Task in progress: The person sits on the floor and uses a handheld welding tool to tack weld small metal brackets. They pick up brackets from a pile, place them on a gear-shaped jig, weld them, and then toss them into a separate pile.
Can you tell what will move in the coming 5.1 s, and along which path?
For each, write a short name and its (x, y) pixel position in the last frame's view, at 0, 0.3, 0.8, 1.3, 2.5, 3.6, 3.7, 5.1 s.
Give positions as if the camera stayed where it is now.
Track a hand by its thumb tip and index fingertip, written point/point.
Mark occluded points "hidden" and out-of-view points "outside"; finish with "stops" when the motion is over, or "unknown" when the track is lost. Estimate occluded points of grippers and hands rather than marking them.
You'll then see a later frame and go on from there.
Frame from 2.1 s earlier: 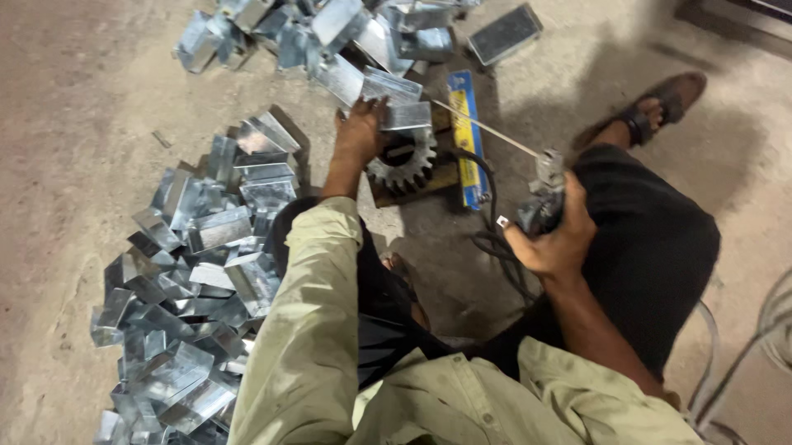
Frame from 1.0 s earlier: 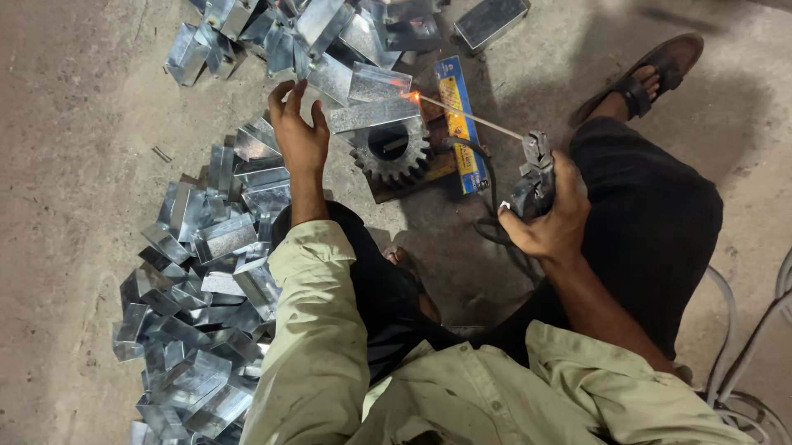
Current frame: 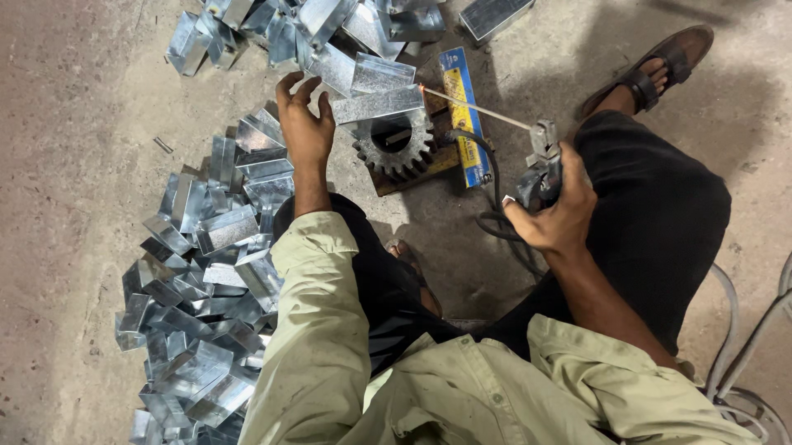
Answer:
welding electrode holder with rod: (542, 173) (578, 165) (506, 196) (596, 151) (553, 165) (562, 163) (560, 163) (576, 154)
galvanized metal bracket: (377, 105) (377, 105) (377, 105) (377, 105) (377, 105) (377, 105) (377, 105) (392, 96)
left hand: (323, 95)/(317, 78) (329, 98)/(323, 81) (335, 99)/(330, 81) (335, 96)/(329, 81) (337, 97)/(332, 80) (301, 84)/(283, 61) (303, 84)/(285, 61) (386, 95)/(365, 54)
right hand: (513, 196)/(552, 145) (567, 163)/(584, 149) (483, 219)/(520, 165) (568, 159)/(608, 128) (513, 191)/(562, 135) (520, 184)/(575, 136) (517, 186)/(572, 134) (533, 179)/(591, 129)

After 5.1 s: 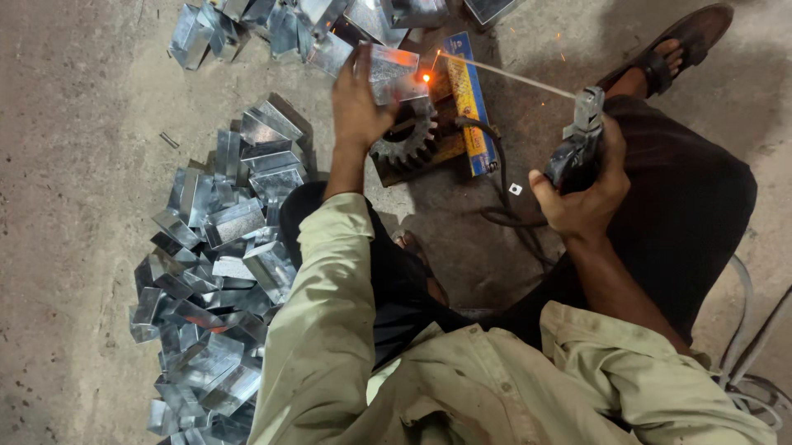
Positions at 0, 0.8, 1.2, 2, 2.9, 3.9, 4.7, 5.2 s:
welding electrode holder with rod: (579, 146) (549, 149) (537, 149) (542, 149) (545, 143) (572, 133) (559, 137) (555, 135)
galvanized metal bracket: (394, 89) (376, 87) (377, 86) (374, 87) (373, 87) (388, 88) stops
left hand: (387, 87)/(366, 46) (376, 89)/(359, 89) (378, 87)/(373, 97) (338, 105)/(334, 109) (343, 104)/(338, 109) (380, 77)/(384, 77) (388, 88)/(393, 71) (372, 85)/(371, 67)
right hand: (536, 171)/(595, 120) (516, 174)/(559, 112) (507, 173)/(550, 113) (509, 173)/(550, 112) (510, 171)/(547, 114) (534, 159)/(588, 97) (523, 163)/(572, 103) (519, 165)/(557, 108)

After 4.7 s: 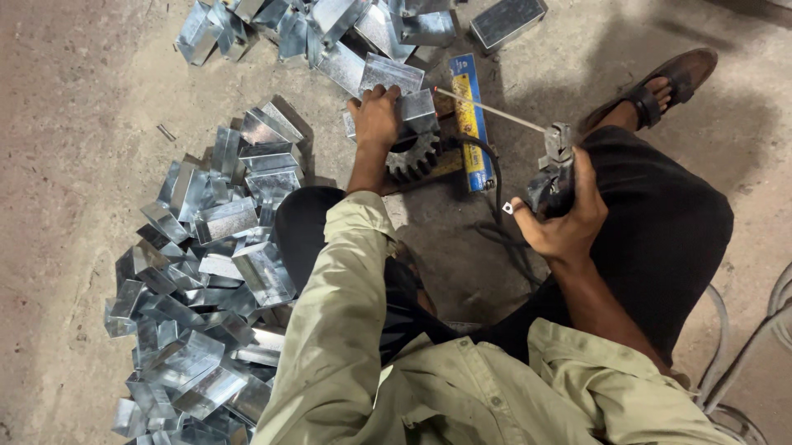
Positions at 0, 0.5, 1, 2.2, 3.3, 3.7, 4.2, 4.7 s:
welding electrode holder with rod: (556, 176) (551, 173) (544, 174) (557, 166) (536, 175) stops
galvanized metal bracket: (398, 114) (395, 112) (393, 115) (393, 115) (385, 100) (378, 100) stops
left hand: (391, 107)/(398, 91) (377, 105)/(378, 88) (359, 103)/(357, 89) (330, 95)/(314, 73) (383, 97)/(376, 99) (331, 92)/(333, 103) (323, 95)/(325, 104) (323, 94)/(327, 105)
right hand: (519, 197)/(570, 146) (515, 198)/(555, 148) (508, 196)/(557, 145) (518, 186)/(573, 136) (505, 196)/(548, 140) (503, 200)/(539, 143) (506, 202)/(545, 144) (506, 203)/(533, 155)

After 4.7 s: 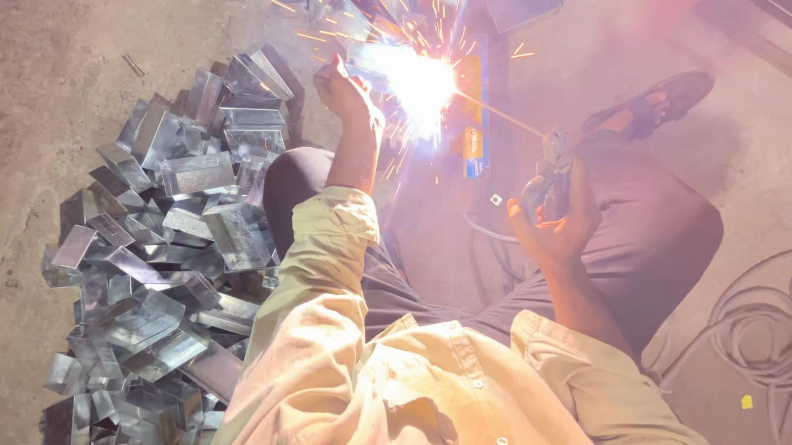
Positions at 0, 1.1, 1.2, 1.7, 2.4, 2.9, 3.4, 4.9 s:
welding electrode holder with rod: (552, 182) (604, 167) (605, 170) (603, 171) (565, 159) (556, 167) (550, 165) (544, 175)
galvanized metal bracket: (238, 236) (238, 236) (238, 236) (237, 241) (237, 246) (228, 204) (409, 100) (410, 91)
left hand: (334, 57)/(336, 70) (392, 66)/(396, 74) (399, 58)/(400, 65) (229, 25)/outside (276, 252)/(254, 251) (251, 207)/(233, 196) (405, 125)/(408, 75) (363, 52)/(360, 41)
right hand: (514, 200)/(552, 157) (554, 184)/(626, 142) (557, 186)/(632, 142) (559, 188)/(618, 147) (525, 181)/(564, 149) (519, 179)/(578, 140) (508, 176)/(571, 138) (508, 186)/(550, 156)

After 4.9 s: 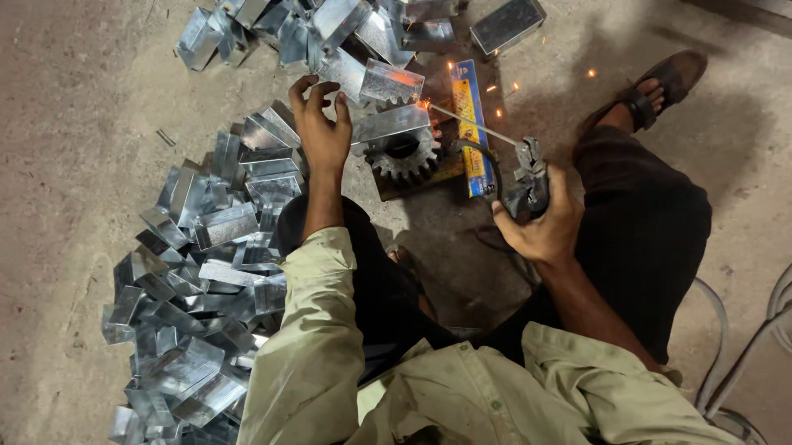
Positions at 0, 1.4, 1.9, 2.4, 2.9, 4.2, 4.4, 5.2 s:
welding electrode holder with rod: (530, 185) (547, 176) (545, 178) (531, 184) (535, 180) (551, 175) (551, 176) (538, 175)
galvanized metal bracket: (390, 124) (390, 124) (382, 107) (389, 105) (390, 106) (394, 103) (394, 106) (401, 115)
left hand: (339, 95)/(334, 86) (347, 88)/(331, 69) (380, 97)/(367, 87) (383, 104)/(376, 103) (365, 114)/(369, 116) (407, 134)/(407, 114) (388, 104)/(395, 83) (368, 89)/(353, 78)
right hand: (496, 201)/(533, 166) (508, 192)/(549, 163) (507, 194)/(550, 162) (498, 199)/(536, 161) (500, 198)/(531, 167) (513, 190)/(557, 151) (513, 191)/(556, 152) (510, 191)/(541, 162)

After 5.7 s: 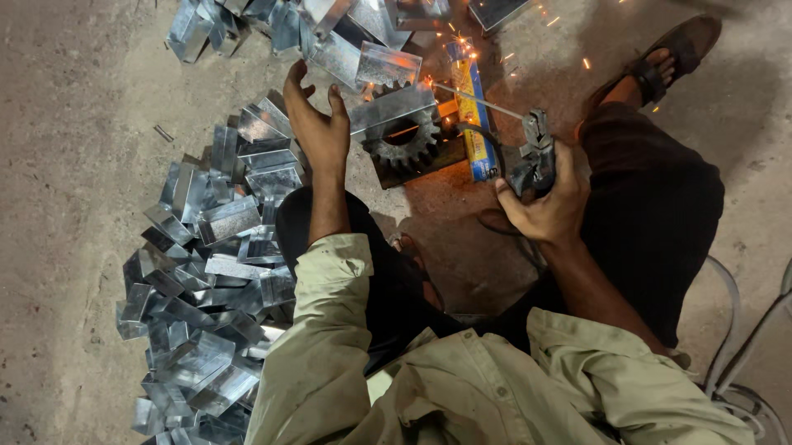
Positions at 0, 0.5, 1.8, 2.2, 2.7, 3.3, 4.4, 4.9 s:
welding electrode holder with rod: (537, 161) (537, 158) (553, 154) (536, 160) stops
galvanized metal bracket: (391, 109) (391, 109) (385, 76) (382, 97) (383, 89) stops
left hand: (333, 88)/(297, 61) (336, 92)/(304, 63) (399, 104)/(371, 89) (376, 97)/(366, 99) (347, 90)/(339, 98) (333, 91)/(327, 98) (320, 101)/(316, 103) (320, 100)/(316, 102)
right hand: (500, 180)/(538, 140) (501, 179)/(536, 141) (512, 171)/(558, 135) (502, 178)/(540, 143) (498, 183)/(533, 141) (501, 182)/(529, 149) (500, 180)/(537, 138) (498, 179)/(529, 141)

